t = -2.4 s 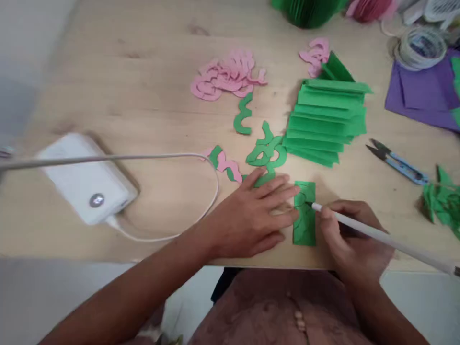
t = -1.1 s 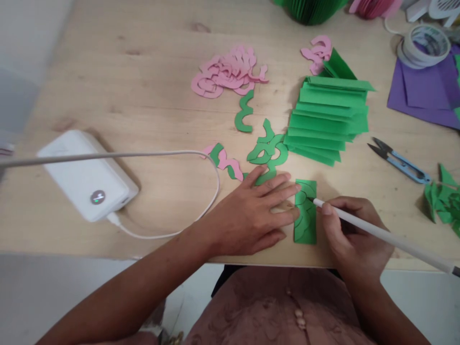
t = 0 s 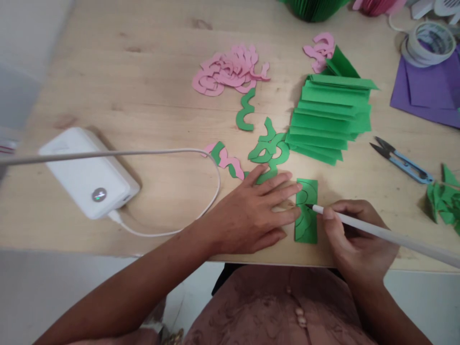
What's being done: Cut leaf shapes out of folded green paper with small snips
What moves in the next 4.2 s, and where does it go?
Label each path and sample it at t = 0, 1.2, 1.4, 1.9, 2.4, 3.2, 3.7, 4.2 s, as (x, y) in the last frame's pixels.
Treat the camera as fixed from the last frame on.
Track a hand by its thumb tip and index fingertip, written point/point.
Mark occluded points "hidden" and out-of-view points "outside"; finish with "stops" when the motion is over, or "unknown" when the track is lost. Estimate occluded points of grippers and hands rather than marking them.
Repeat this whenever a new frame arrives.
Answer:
white pen: (390, 236) (391, 247) (389, 266) (379, 270) (378, 271) (380, 270) (377, 270) (375, 268)
right hand: (324, 208)/(327, 215) (325, 217)/(330, 221) (320, 230)/(325, 226) (319, 231)/(321, 225) stops

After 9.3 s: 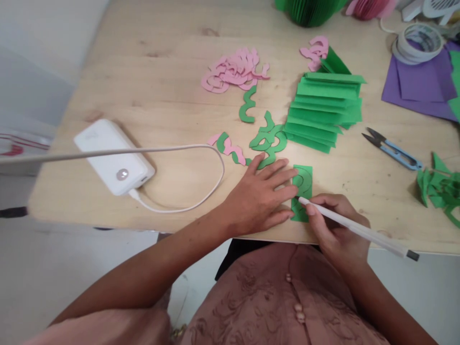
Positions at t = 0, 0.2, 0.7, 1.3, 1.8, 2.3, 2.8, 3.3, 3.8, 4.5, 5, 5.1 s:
white pen: (356, 227) (356, 227) (360, 231) (363, 231) (366, 232) (371, 229) (364, 227) (364, 228) (365, 229) (367, 231) (365, 228) (364, 228)
right hand: (308, 206)/(309, 205) (310, 207)/(310, 207) (311, 205)/(312, 206) (314, 205)/(316, 208) (316, 206)/(319, 207) (316, 205)/(320, 208) (314, 205)/(315, 207) stops

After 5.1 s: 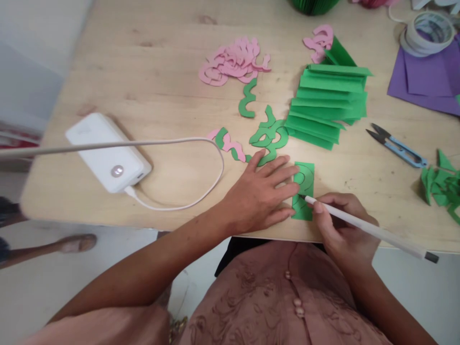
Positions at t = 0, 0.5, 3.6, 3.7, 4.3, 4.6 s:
white pen: (368, 227) (371, 229) hidden (362, 214) (367, 220) (369, 218)
left hand: (293, 210)/(294, 192) (293, 211)/(293, 192) (297, 215)/(300, 185) (296, 214)/(298, 188) stops

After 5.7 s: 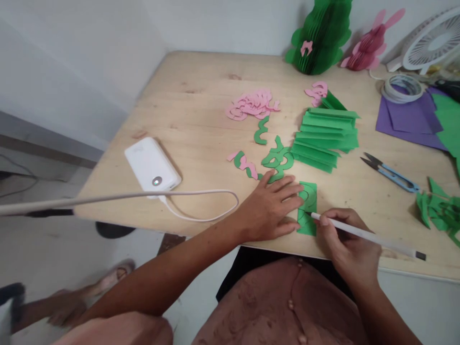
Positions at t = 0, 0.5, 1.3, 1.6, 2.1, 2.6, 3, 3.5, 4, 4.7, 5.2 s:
right hand: (321, 217)/(323, 221) (321, 217)/(323, 221) (318, 221)/(320, 224) stops

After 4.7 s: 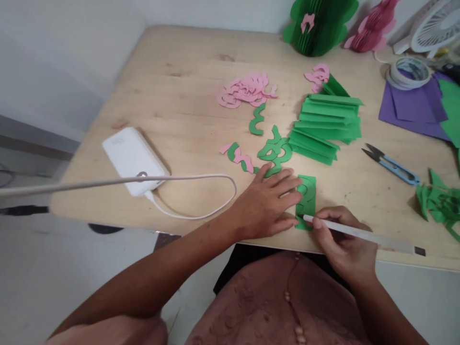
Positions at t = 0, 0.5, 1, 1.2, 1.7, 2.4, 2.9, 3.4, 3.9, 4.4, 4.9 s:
white pen: (362, 234) (365, 228) (373, 230) (372, 229) (363, 226) (360, 218) (358, 218) (360, 217) (362, 218) (365, 220) (376, 233)
right hand: (314, 218)/(316, 221) (315, 217)/(317, 220) (317, 219)/(317, 216) (316, 218)/(318, 218) (312, 213)/(314, 220) (311, 210)/(312, 218) (309, 211)/(311, 218) (310, 210)/(312, 218) (310, 208)/(313, 217) (312, 210)/(315, 216) (315, 216)/(317, 216)

